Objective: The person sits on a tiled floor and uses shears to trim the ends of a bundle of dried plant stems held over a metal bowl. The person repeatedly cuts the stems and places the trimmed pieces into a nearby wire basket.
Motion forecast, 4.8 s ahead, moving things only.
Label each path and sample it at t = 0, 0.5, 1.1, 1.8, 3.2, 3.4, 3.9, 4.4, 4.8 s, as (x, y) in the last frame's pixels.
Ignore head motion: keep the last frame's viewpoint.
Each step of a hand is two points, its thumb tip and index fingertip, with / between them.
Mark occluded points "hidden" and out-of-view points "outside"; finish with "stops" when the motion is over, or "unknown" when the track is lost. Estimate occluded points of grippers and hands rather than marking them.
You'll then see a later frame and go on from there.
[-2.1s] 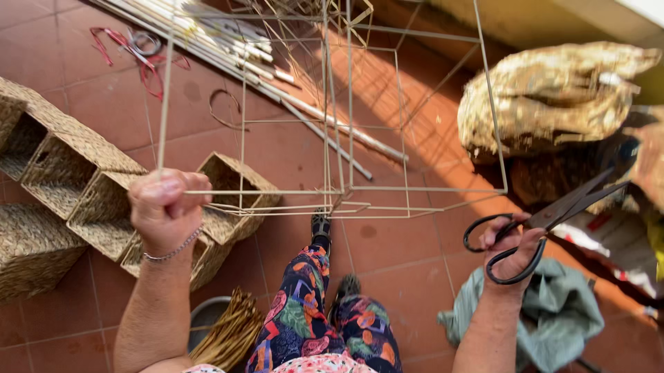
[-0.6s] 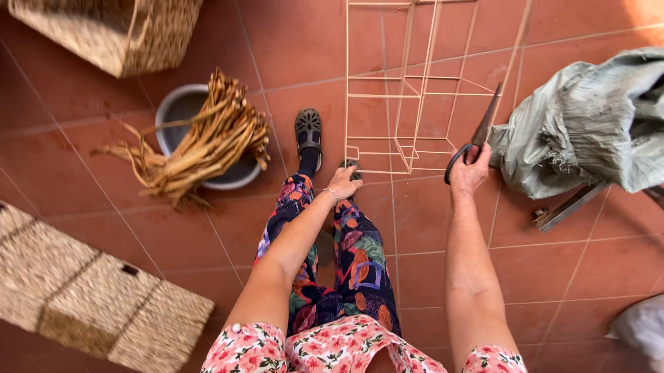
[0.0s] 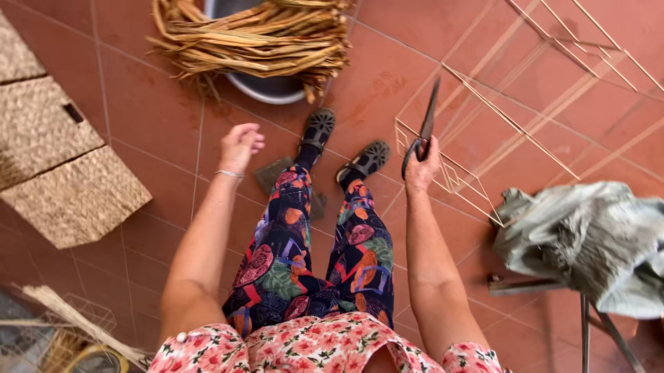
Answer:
black metal shears: (424, 133) (409, 129) (409, 160) (319, 163) (262, 280) (261, 291) (273, 287) (284, 270) (261, 280)
gold wire basket frame: (529, 109) (495, 87) (477, 109) stops
bundle of dried plant stems: (254, 44) (254, 44) (254, 44) (254, 44) (139, 276) (140, 280) (136, 277) (147, 256) (146, 267)
left hand: (253, 130)/(256, 125) (257, 158)/(261, 153) (233, 193)/(235, 189) (271, 204)/(275, 199) (222, 247)/(227, 236) (230, 252)/(234, 241) (231, 250)/(237, 249) (219, 237)/(211, 229) (205, 238)/(206, 233)
right hand: (409, 142)/(431, 134) (401, 143)/(417, 133) (413, 165)/(413, 158) (312, 189)/(322, 163) (262, 306)/(253, 266) (259, 319)/(253, 276) (266, 309)/(266, 284) (275, 291)/(275, 268) (260, 302)/(258, 273)

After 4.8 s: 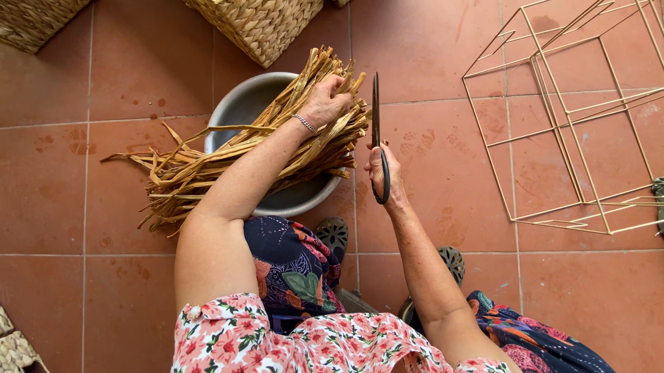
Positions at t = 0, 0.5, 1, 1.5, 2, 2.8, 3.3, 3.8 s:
black metal shears: (377, 141) (377, 141) (376, 143) (374, 145) (392, 135) (393, 146) (384, 141) (399, 131)
bundle of dried plant stems: (265, 143) (268, 146) (267, 145) (266, 143) (261, 141) (303, 136) (292, 133) (280, 130)
left hand: (349, 96)/(350, 95) (366, 109)/(364, 105) (366, 108)/(365, 109) (371, 109)/(369, 114) (354, 97)/(356, 96) (391, 94)/(390, 90) unknown
right hand: (375, 148)/(369, 145) (375, 149)/(366, 146) (369, 152)/(366, 150) (366, 154)/(367, 149) (384, 142)/(378, 143) (390, 145)/(381, 148) (395, 136)/(375, 135) (395, 117)/(388, 125)

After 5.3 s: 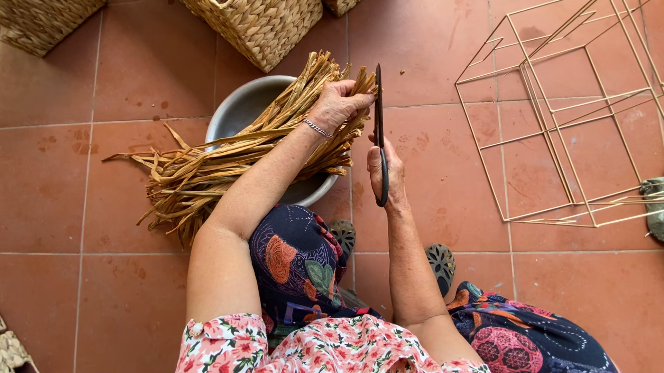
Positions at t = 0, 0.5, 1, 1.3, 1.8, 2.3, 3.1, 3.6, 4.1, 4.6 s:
black metal shears: (380, 137) (401, 144) (400, 147) (389, 145) (364, 154) (368, 147) (370, 148) (361, 157) (363, 149) (365, 149)
left hand: (372, 97)/(369, 100) (354, 92)/(358, 84) (348, 127)/(346, 118) (345, 111)/(345, 104) (342, 102)/(344, 94) (337, 100)/(341, 91) (344, 109)/(339, 100) (335, 96)/(336, 89) (347, 106)/(344, 101) (350, 106)/(351, 103)
right hand: (374, 146)/(372, 136) (397, 144)/(386, 145) (397, 146)/(387, 146) (384, 149)/(377, 145) (362, 152)/(356, 167) (363, 152)/(359, 144) (368, 152)/(358, 146) (357, 157)/(351, 170) (363, 155)/(354, 145) (360, 157)/(357, 145)

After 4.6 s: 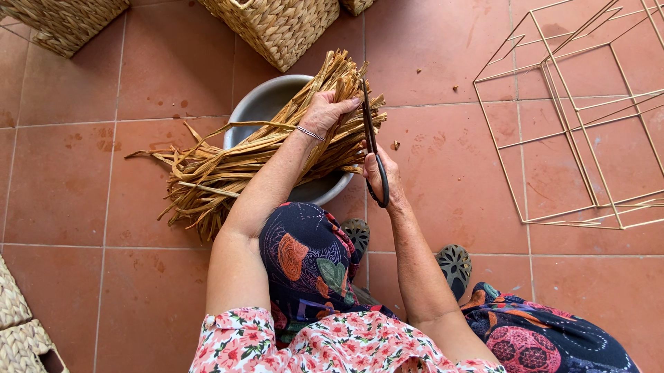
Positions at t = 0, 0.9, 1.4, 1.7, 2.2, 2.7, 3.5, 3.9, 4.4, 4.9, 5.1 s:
black metal shears: (372, 145) (405, 147) (400, 146) (380, 145) (376, 145) (374, 148) (395, 151) (384, 145) (379, 147) (379, 149) (400, 146)
left hand: (357, 101)/(358, 98) (364, 104)/(365, 99) (366, 115)/(367, 107) (365, 106)/(368, 101) (365, 105)/(365, 102) (369, 111)/(370, 110) (371, 103)/(369, 98) (370, 104)/(367, 102) (374, 105)/(371, 104) (373, 110)/(375, 108) (355, 90)/(357, 88)
right hand: (368, 153)/(364, 141) (402, 146)/(391, 146) (396, 147)/(388, 144) (377, 150)/(372, 144) (368, 153)/(371, 139) (366, 153)/(369, 150) (389, 152)/(383, 155) (377, 150)/(374, 148) (371, 152)/(377, 143) (372, 154)/(373, 155) (392, 148)/(386, 153)

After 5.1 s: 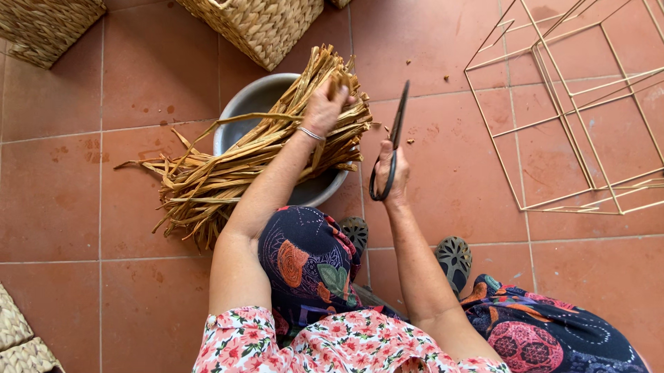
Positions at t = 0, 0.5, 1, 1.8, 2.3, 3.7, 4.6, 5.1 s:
black metal shears: (393, 144) (402, 144) (390, 144) (370, 144) (372, 141) (411, 143) (395, 141) (371, 143)
left hand: (345, 90)/(347, 87) (355, 134)/(350, 124) (353, 113)/(356, 107) (359, 107)/(359, 108) (363, 112)/(360, 102) (343, 159)/(344, 151) (335, 91)/(330, 90) (350, 95)/(350, 90)
right hand: (385, 146)/(380, 151) (398, 142)/(388, 145) (383, 145)/(379, 143) (363, 150)/(365, 140) (369, 148)/(364, 140) (412, 139)/(398, 142) (386, 143)/(380, 143) (366, 150)/(364, 141)

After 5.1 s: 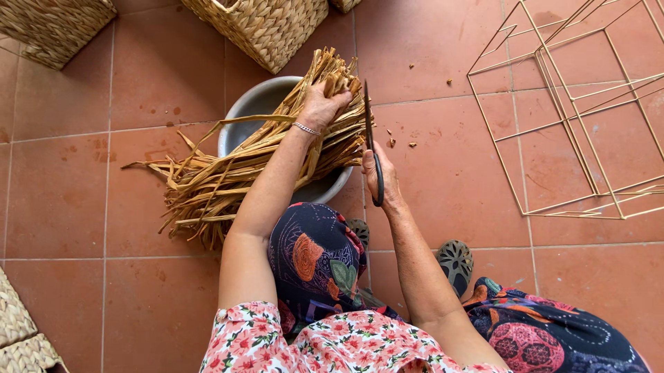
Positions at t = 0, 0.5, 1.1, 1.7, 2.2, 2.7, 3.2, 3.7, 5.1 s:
black metal shears: (371, 144) (375, 143) (381, 147) (397, 147) (391, 146) (365, 138) (384, 117) (403, 98) (363, 121)
bundle of dried plant stems: (270, 150) (270, 153) (271, 152) (267, 150) (268, 151) (272, 153) (284, 148) (286, 145) (274, 147)
left hand: (350, 97)/(349, 92) (363, 109)/(362, 106) (363, 110)/(361, 106) (341, 106)/(338, 99) (345, 113)/(334, 104) (338, 96)/(336, 92) (351, 106)/(352, 93) (358, 118)/(360, 104) (343, 85)/(341, 84)
right hand: (366, 151)/(364, 143) (369, 149)/(368, 141) (377, 151)/(372, 151) (391, 147)/(384, 151) (383, 148)/(379, 158) (357, 146)/(359, 140) (362, 127)/(370, 116) (369, 112)/(388, 92) (358, 130)/(358, 117)

